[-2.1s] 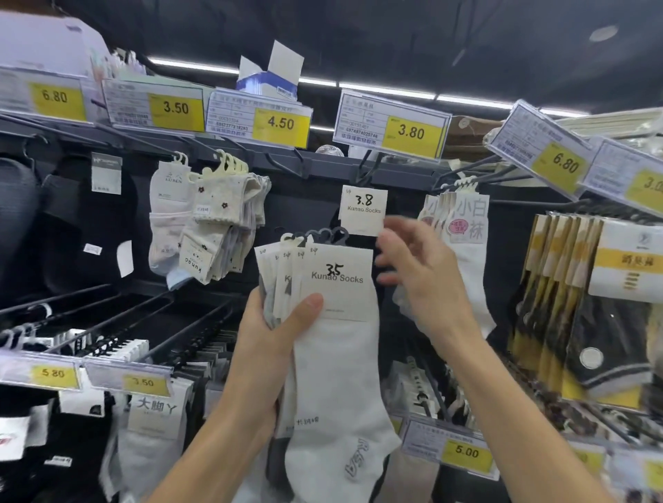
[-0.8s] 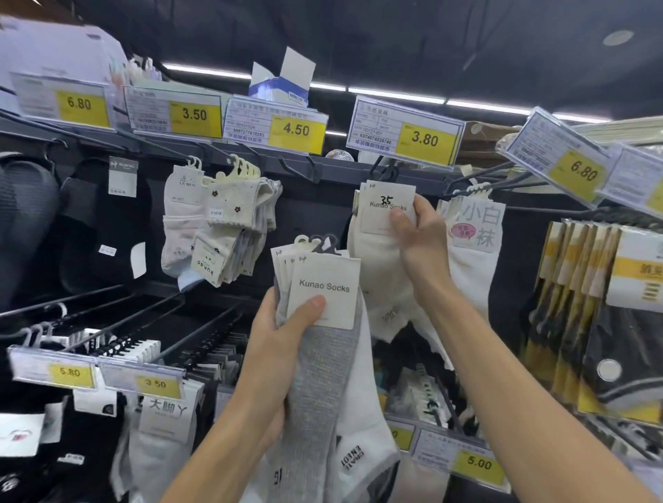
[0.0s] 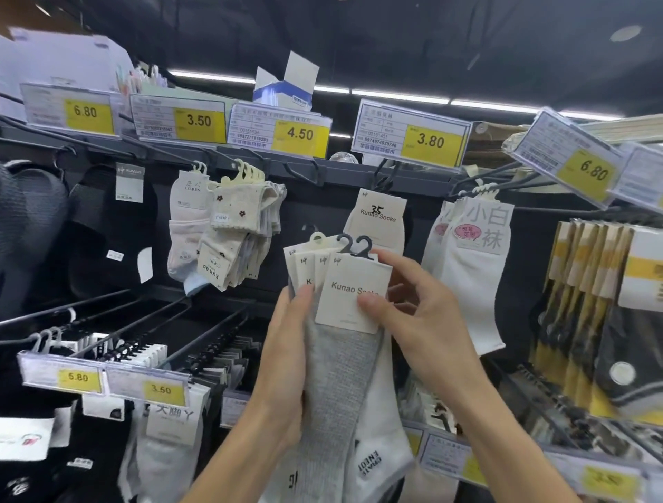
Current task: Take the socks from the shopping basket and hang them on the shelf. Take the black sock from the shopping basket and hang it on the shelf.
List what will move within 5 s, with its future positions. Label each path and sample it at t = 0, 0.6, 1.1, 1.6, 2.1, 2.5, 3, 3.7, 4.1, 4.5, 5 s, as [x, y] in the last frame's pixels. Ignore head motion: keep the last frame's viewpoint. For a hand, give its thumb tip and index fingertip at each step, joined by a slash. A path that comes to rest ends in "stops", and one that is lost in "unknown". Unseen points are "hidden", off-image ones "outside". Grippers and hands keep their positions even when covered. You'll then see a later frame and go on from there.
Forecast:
gray Kunao ankle socks: [337, 384] [360, 364] [381, 266] [337, 281] stops
cream Kunao ankle socks: hidden [313, 324] [324, 378] [342, 360] [374, 315] [378, 272] hidden hidden hidden hidden hidden
left hand: [312, 283]/[335, 275] [306, 287]/[314, 267] [316, 289]/[336, 278] [329, 288]/[340, 274] [356, 306]/[348, 300] [347, 376]/[331, 343] outside unknown
right hand: [356, 294]/[368, 250] [403, 258]/[416, 230] [399, 211]/[405, 171] [406, 219]/[410, 188] [392, 226]/[401, 206] [382, 209]/[391, 182] outside unknown

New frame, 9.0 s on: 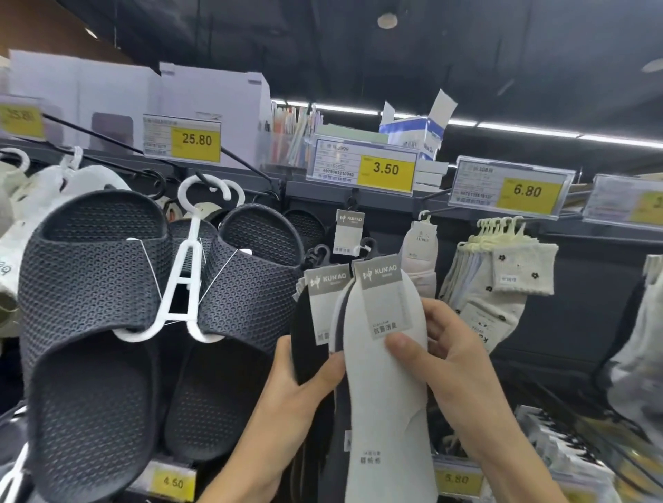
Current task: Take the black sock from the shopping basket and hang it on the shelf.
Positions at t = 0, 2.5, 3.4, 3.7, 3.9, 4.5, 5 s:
white no-show socks: [386, 394] [319, 263] [319, 263] [319, 263] [319, 263] hidden hidden
white no-show socks: hidden [370, 391] [412, 309] [363, 282] [355, 283] [340, 266] [340, 266]
gray no-show socks: hidden hidden [314, 405] [308, 409] [306, 409] [326, 406] [346, 405]
left hand: [348, 357]/[332, 325] [303, 331]/[352, 331] [308, 374]/[319, 331] [307, 360]/[317, 334] [306, 357]/[316, 329] [321, 335]/[334, 337] [324, 325]/[324, 314]
right hand: [387, 340]/[394, 305] [389, 382]/[399, 318] [421, 267]/[422, 235] [370, 257]/[374, 227] [361, 264]/[365, 229] [347, 386]/[356, 323] [366, 382]/[379, 329]

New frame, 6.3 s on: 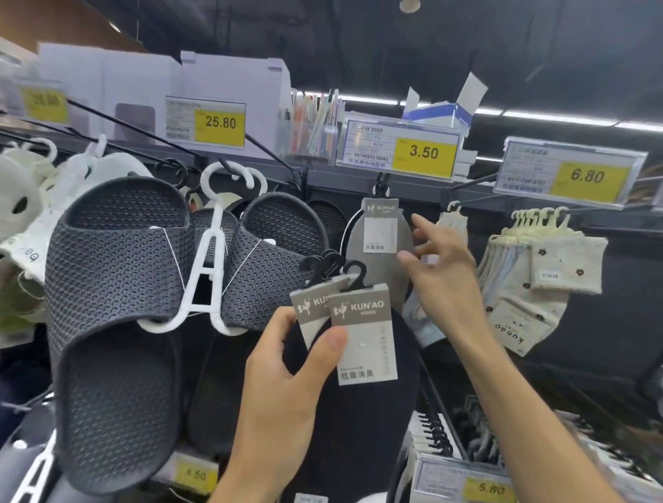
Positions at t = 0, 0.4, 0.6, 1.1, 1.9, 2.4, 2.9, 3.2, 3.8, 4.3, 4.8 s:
navy-black no-show socks: [357, 415] [356, 402] [374, 393] [364, 394] [420, 332] [380, 261] [376, 262] [376, 262] [376, 262] hidden hidden
charcoal no-show socks: hidden hidden hidden hidden [316, 387] [336, 421] [353, 405] [379, 394] [425, 344] [386, 275] [380, 262]
dark taupe no-show socks: hidden hidden hidden hidden hidden hidden hidden hidden [321, 387] [340, 403] [340, 400]
left hand: [340, 333]/[338, 307] [336, 316]/[342, 293] [315, 305]/[354, 283] [333, 310]/[343, 282] [307, 297]/[311, 260] [339, 325]/[342, 290] [345, 303]/[354, 279] [337, 288]/[367, 271] [311, 300]/[323, 273] [342, 305]/[356, 287] [356, 305]/[360, 289]
right hand: [402, 246]/[414, 210] [360, 341]/[374, 297] [383, 321]/[394, 283] [368, 330]/[374, 295] [453, 240]/[458, 216] [398, 227]/[401, 193] [361, 341]/[368, 290] [395, 324]/[400, 290] [446, 257]/[455, 229] [399, 226]/[402, 191] [379, 318]/[377, 272]

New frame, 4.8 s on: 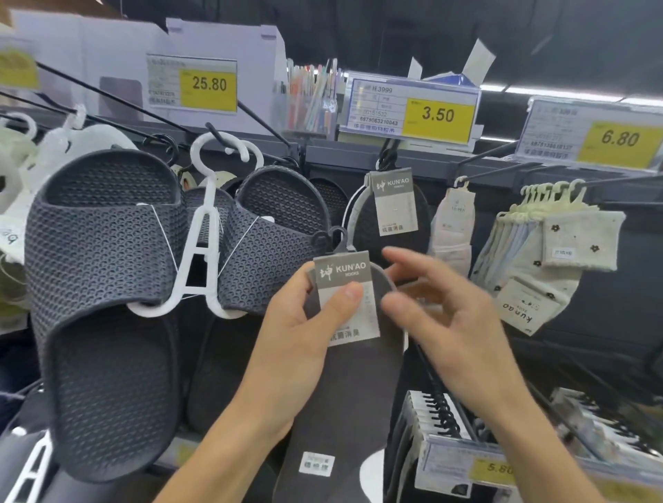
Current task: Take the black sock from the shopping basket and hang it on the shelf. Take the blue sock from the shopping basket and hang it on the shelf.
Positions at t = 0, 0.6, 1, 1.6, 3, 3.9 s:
dark taupe no-show socks: [347, 384] [414, 368] [419, 273] [398, 276] hidden hidden
left hand: [363, 283]/[367, 266] [390, 313]/[393, 279] [395, 374]/[372, 379] [379, 366]/[369, 385] unknown
right hand: [388, 296]/[384, 248] [423, 273]/[424, 233] [441, 189]/[447, 162] [426, 260]/[432, 202] unknown

